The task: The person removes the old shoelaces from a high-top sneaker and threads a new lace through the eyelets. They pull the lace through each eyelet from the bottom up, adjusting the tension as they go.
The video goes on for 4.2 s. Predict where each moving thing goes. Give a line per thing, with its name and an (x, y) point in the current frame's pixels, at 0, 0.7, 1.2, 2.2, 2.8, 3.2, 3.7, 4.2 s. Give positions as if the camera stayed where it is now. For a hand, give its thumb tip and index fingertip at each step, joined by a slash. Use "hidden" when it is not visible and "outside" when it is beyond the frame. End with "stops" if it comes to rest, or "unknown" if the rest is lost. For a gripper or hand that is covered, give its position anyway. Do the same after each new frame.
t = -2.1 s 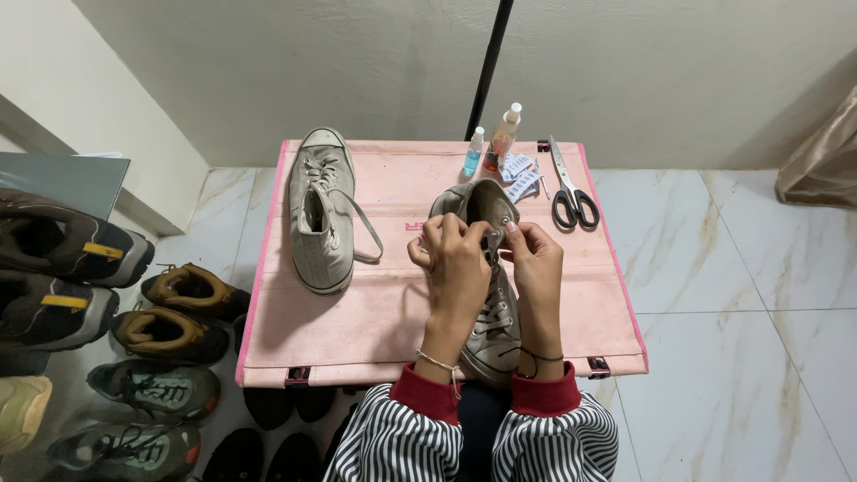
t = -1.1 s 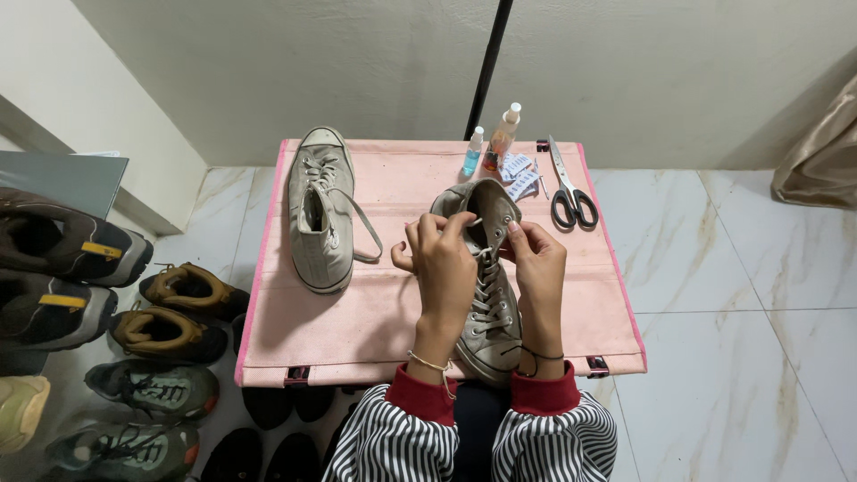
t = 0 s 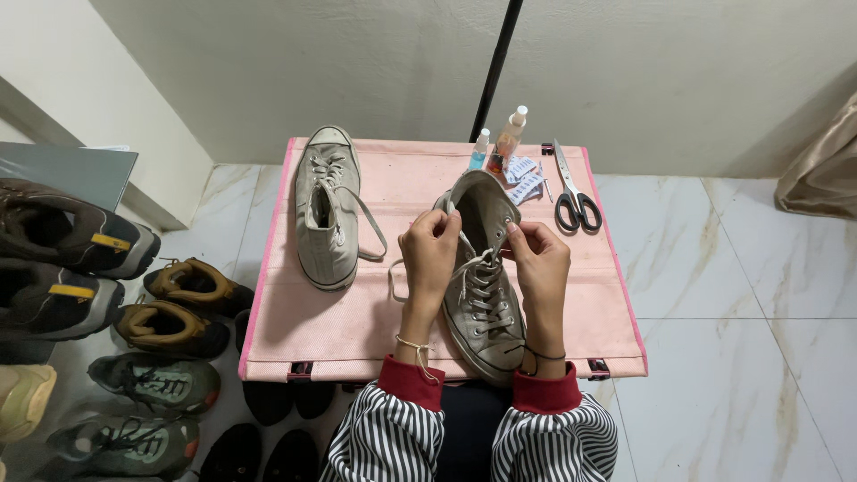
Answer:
left hand: (456, 215)/(450, 238) (469, 241)/(458, 252) (469, 250)/(452, 251) (479, 236)/(461, 237) (487, 234)/(445, 229) (489, 235)/(449, 227) (476, 264)/(463, 259) (466, 262)/(459, 258)
right hand: (509, 226)/(507, 227) (483, 240)/(486, 242) (481, 243)/(483, 239) (499, 258)/(488, 240) (505, 257)/(487, 243) (497, 259)/(485, 243) (513, 262)/(487, 245) (504, 257)/(489, 249)

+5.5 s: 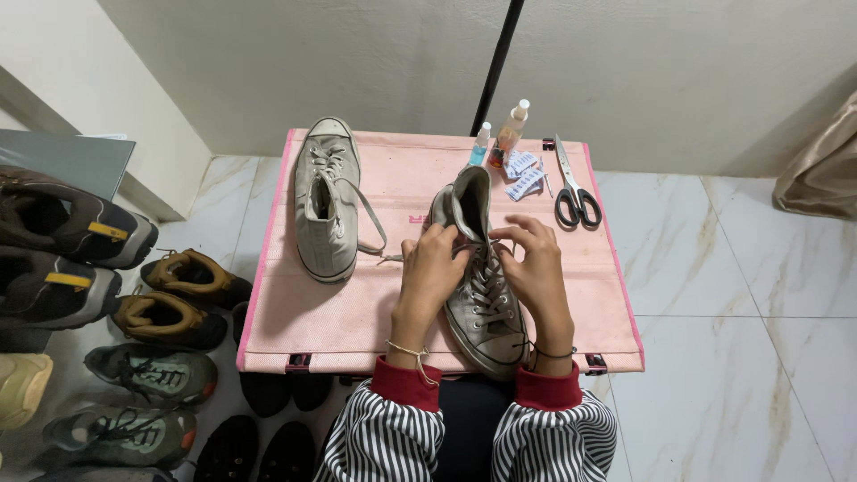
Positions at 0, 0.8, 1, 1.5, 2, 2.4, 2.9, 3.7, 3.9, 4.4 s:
right hand: (497, 250)/(488, 236) (498, 247)/(488, 237) (509, 241)/(500, 239) (493, 246)/(486, 234) (518, 251)/(500, 242) (501, 247)/(493, 239) stops

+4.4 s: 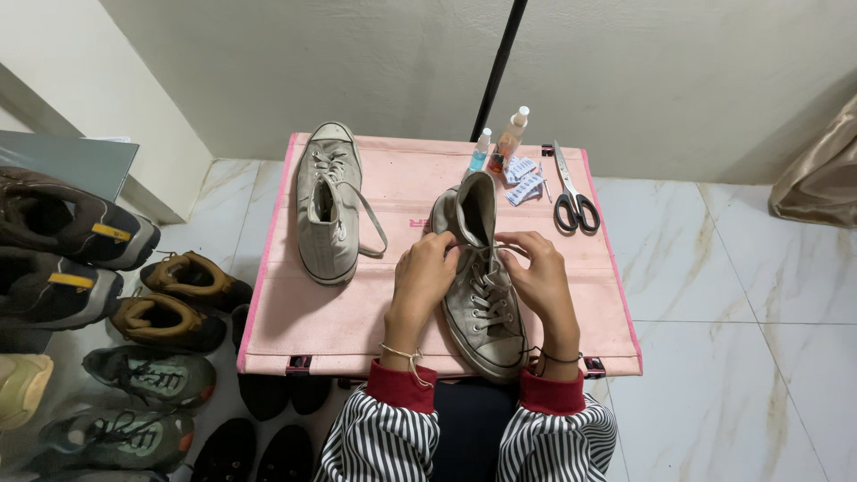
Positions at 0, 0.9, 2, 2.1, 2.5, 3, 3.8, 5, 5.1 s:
left hand: (454, 250)/(455, 250) (452, 248)/(452, 248) (460, 255)/(459, 255) (462, 257)/(460, 255) (460, 255)/(460, 253) (469, 255)/(468, 254) (472, 254)/(469, 253) stops
right hand: (498, 253)/(491, 238) (494, 253)/(487, 241) (505, 251)/(499, 247) (508, 253)/(502, 250) (496, 250)/(490, 238) (504, 255)/(494, 241) (502, 257)/(492, 242) (489, 268)/(489, 245) (490, 268)/(489, 243)

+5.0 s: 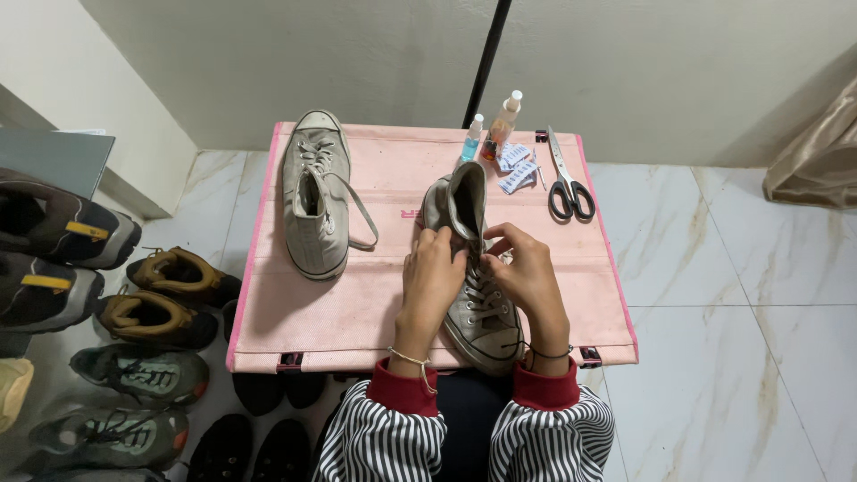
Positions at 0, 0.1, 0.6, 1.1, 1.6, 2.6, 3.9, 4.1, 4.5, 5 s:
grey high-top sneaker: (475, 269) (475, 270) (478, 270) (469, 263) (456, 256) stops
grey flat shoelace: (482, 283) (481, 283) (483, 282) (472, 276) (460, 269) stops
left hand: (463, 254)/(452, 244) (470, 252)/(457, 245) (497, 234)/(464, 235) (473, 228)/(457, 230) (467, 222)/(445, 226) (456, 241)/(443, 234) (443, 229)/(444, 224) (441, 228)/(442, 220) (439, 226)/(442, 216) (447, 233)/(448, 227)
right hand: (483, 262)/(483, 239) (484, 262)/(483, 237) (495, 258)/(489, 238) (481, 251)/(473, 228) (476, 246)/(469, 223) (482, 248)/(469, 229) (473, 242)/(469, 232) stops

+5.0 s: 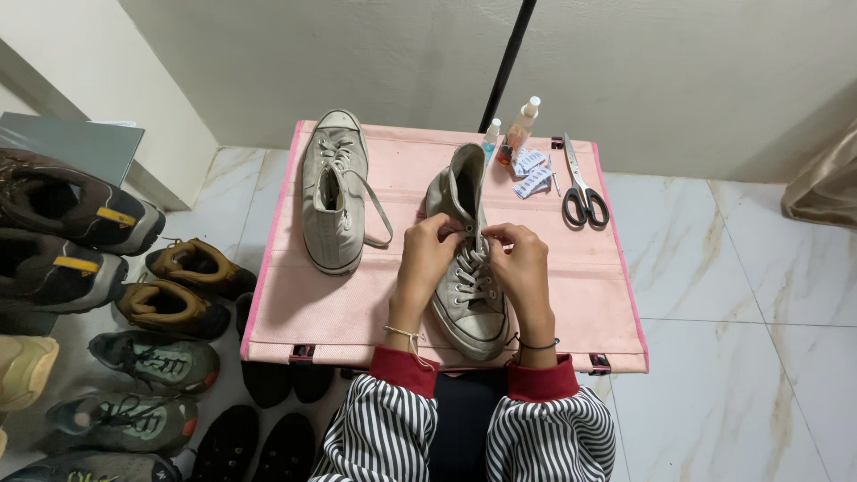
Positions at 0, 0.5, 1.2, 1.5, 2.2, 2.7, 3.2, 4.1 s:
grey flat shoelace: (471, 266) (472, 268) (472, 266) (470, 267) (477, 269) (481, 267) (486, 267) (500, 270)
left hand: (461, 234)/(462, 228) (469, 227)/(463, 228) (456, 228)/(458, 225) (447, 224)/(452, 220) (470, 243)/(467, 246) (465, 246)/(467, 248) (464, 260)/(467, 249) (493, 262)/(504, 249)
right hand: (490, 240)/(482, 234) (496, 242)/(483, 236) (497, 245)/(483, 233) (489, 243)/(479, 227) (484, 245)/(481, 230) (490, 244)/(486, 227) (506, 244)/(499, 230) (532, 232)/(529, 216)

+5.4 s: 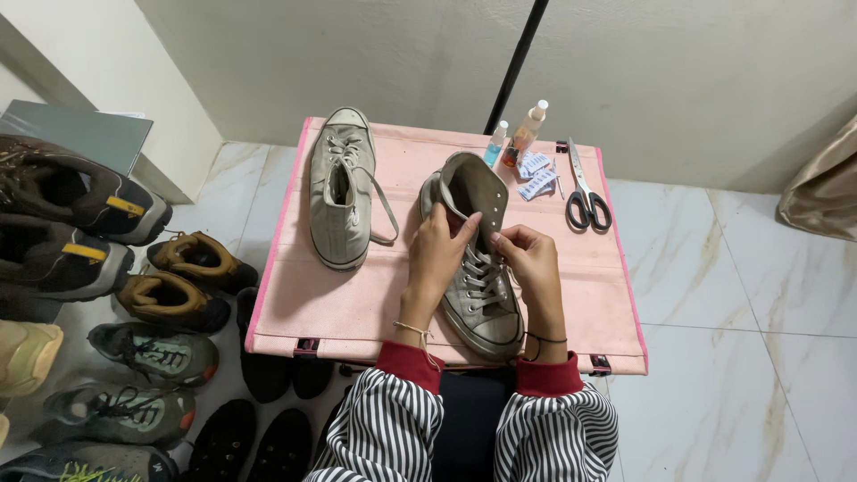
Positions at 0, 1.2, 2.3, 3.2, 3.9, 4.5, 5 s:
left hand: (478, 214)/(452, 221) (444, 205)/(440, 220) (473, 245)/(461, 244) (464, 256)/(458, 251) (458, 247)/(460, 248) stops
right hand: (491, 236)/(491, 237) (504, 265)/(506, 248) (511, 219)/(512, 212) (472, 235)/(477, 232) (474, 237)/(479, 234) (483, 236)/(484, 235) (490, 238)/(489, 236)

